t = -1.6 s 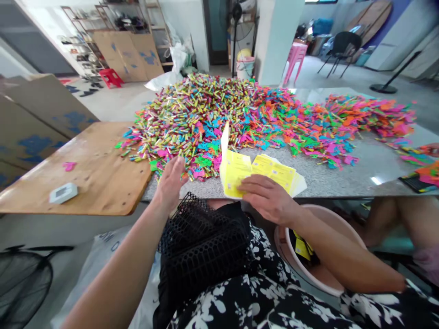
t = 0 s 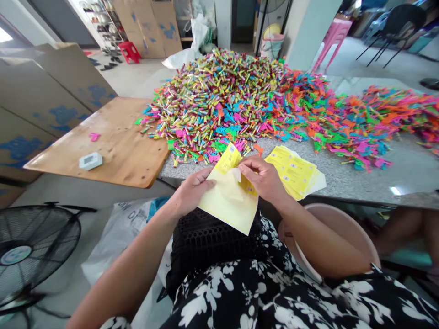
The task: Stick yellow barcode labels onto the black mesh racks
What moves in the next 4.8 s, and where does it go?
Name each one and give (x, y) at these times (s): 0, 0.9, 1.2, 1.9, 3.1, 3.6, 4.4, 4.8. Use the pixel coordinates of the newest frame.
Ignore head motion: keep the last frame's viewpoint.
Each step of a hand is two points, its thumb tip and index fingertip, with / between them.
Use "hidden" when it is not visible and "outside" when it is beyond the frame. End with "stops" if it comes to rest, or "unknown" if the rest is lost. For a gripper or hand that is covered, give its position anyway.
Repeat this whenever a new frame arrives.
pale yellow label backing sheet: (230, 194) (230, 196) (231, 197) (224, 201) hidden (196, 163) stops
yellow barcode label: (231, 164) (242, 160) (233, 165) (241, 168) (225, 223) (235, 241) (220, 250) (222, 249)
black mesh rack: hidden hidden hidden hidden (199, 257) (199, 257) (210, 264) (213, 262)
yellow barcode label: (249, 186) (244, 187) (243, 182) (243, 195) hidden (207, 151) stops
left hand: (222, 183)/(226, 174) (219, 185)/(223, 174) (223, 184)/(226, 174) (212, 193)/(221, 186) unknown
right hand: (240, 169)/(238, 173) (252, 158)/(251, 163) (230, 189)/(233, 171) (246, 170)/(248, 173) (248, 220)/(235, 217) (256, 236)/(243, 234) (238, 247)/(229, 247) (239, 245)/(232, 245)

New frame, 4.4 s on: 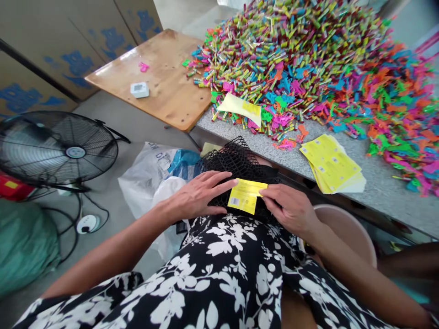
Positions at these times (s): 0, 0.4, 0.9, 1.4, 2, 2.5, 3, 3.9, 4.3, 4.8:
pale yellow label backing sheet: (240, 109) (240, 109) (240, 109) (240, 109) (240, 109) (240, 109) (246, 113) (260, 124) (253, 127) (234, 132)
yellow barcode label: (246, 196) (248, 196) (249, 195) (251, 187) (250, 195) (344, 203) (324, 213) hidden hidden hidden
black mesh rack: (239, 200) (241, 200) (244, 195) (244, 194) (248, 197) (345, 199) (329, 207) hidden hidden hidden
yellow barcode label: (251, 109) (251, 109) (251, 109) (251, 109) (251, 109) (251, 109) hidden hidden (264, 105) (247, 113)
left hand: (226, 211)/(239, 182) (227, 209)/(240, 191) (225, 206)/(237, 194) (225, 206)/(234, 196) (226, 208)/(234, 191) (232, 155)/(240, 135) unknown
right hand: (265, 198)/(258, 195) (265, 198)/(260, 195) (265, 203)/(258, 196) (236, 223)/(230, 197) (260, 218)/(261, 190) (334, 225)/(352, 207) (314, 203)/(329, 191) (267, 121)/(262, 120) (267, 125)/(264, 123) (272, 122)/(267, 128)

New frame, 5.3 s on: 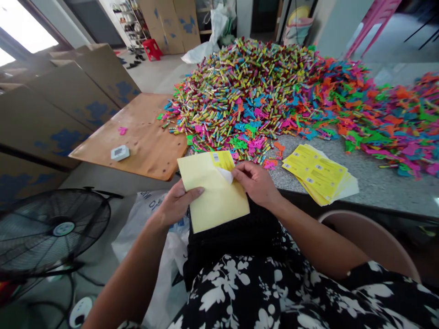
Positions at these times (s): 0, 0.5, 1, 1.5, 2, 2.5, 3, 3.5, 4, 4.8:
pale yellow label backing sheet: (213, 191) (167, 205) hidden hidden hidden hidden hidden hidden hidden hidden
yellow barcode label: (224, 166) (277, 167) (261, 203) (250, 221) (248, 228) stops
black mesh rack: hidden (238, 244) (238, 244) (245, 250) (243, 251) (243, 249) (244, 247) (245, 243) (245, 242) (242, 239)
left hand: (203, 189)/(205, 178) (159, 199)/(148, 195) (224, 258)/(232, 234) (230, 247)/(236, 221) (229, 246)/(238, 224) (229, 247)/(240, 232) (230, 246)/(239, 224) (229, 245)/(240, 229) (229, 245)/(240, 230) (232, 228)/(235, 227)
right hand: (234, 172)/(235, 176) (283, 189)/(282, 190) (285, 231)/(280, 228) (275, 242)/(273, 244) (271, 248)/(271, 250) (271, 246)/(273, 251) (271, 245)/(269, 249) (268, 229)/(273, 216) (265, 226)/(268, 208) (263, 221)/(261, 207)

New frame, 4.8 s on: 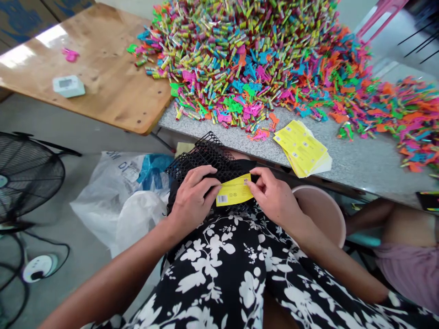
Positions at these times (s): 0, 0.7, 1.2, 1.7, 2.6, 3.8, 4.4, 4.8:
yellow barcode label: (235, 191) (236, 196) (240, 205) (235, 238) (239, 191) (234, 186) stops
black mesh rack: (230, 194) (234, 187) (236, 187) (238, 195) (238, 204) (234, 197) stops
left hand: (217, 187)/(221, 186) (231, 209)/(223, 166) (224, 205)/(229, 177) (224, 211)/(231, 180) (220, 208)/(229, 185) (219, 208)/(223, 183) stops
right hand: (249, 183)/(248, 171) (257, 186)/(253, 188) (262, 196)/(260, 198) (267, 232)/(259, 232) (249, 183)/(254, 187) (242, 181)/(248, 186) stops

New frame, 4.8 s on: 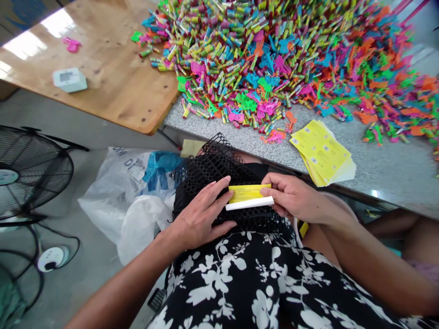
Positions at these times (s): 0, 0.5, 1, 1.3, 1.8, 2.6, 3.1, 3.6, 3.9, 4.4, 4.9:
yellow barcode label: (249, 196) (248, 196) (247, 197) (247, 199) (246, 201) (257, 183) (271, 183) hidden hidden hidden hidden
black mesh rack: (247, 210) (246, 210) (245, 209) (247, 209) (246, 206) (247, 210) (259, 205) (353, 239) hidden hidden hidden
full sheet of yellow barcode labels: (320, 150) (320, 150) (320, 150) (320, 150) (320, 150) (320, 150) (320, 150) (320, 150) (322, 144) (322, 140) (319, 138)
left hand: (231, 221)/(237, 194) (232, 222)/(236, 193) (232, 223)/(238, 192) (231, 222)/(240, 201) (225, 221)/(244, 213) (218, 195)/(249, 189) (240, 197)/(253, 195) (232, 230)/(246, 194) (236, 221)/(257, 189) (266, 172)/(270, 146) (274, 156)/(271, 140)
right hand: (259, 192)/(265, 198) (255, 189)/(262, 196) (258, 186)/(264, 193) (267, 182)/(270, 182) (263, 217)/(249, 200) (271, 194)/(244, 182) (288, 192)/(282, 171) (370, 225)/(372, 217) (313, 158)/(328, 146) (316, 154)/(313, 154) (306, 150)/(311, 145)

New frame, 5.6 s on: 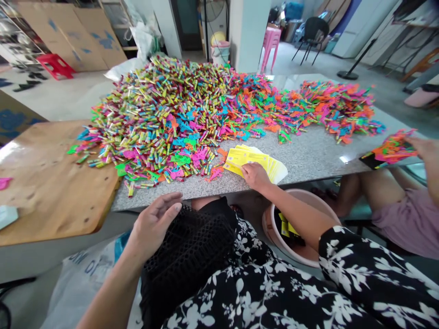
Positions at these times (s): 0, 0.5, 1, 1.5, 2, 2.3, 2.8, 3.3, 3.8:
full sheet of yellow barcode labels: (246, 162) (200, 198) (197, 217) (204, 216) (207, 208) (218, 200) (232, 204) (217, 194) (200, 181)
yellow barcode label: hidden hidden hidden hidden hidden hidden (220, 178) (242, 162) (216, 196)
left hand: (183, 203)/(181, 196) (175, 195)/(175, 182) (173, 203)/(174, 200) (191, 206)/(189, 205) (201, 212)/(202, 205) (211, 206)/(216, 195) (217, 200)/(214, 199) (197, 185)/(194, 185) (181, 178)/(173, 163)
right hand: (242, 169)/(242, 173) (228, 207)/(217, 210) (194, 222)/(202, 177) (204, 210)/(220, 220) (203, 206)/(204, 192) (219, 184)/(219, 185) (224, 184)/(219, 189) (247, 155)/(257, 164) (235, 202)/(229, 197)

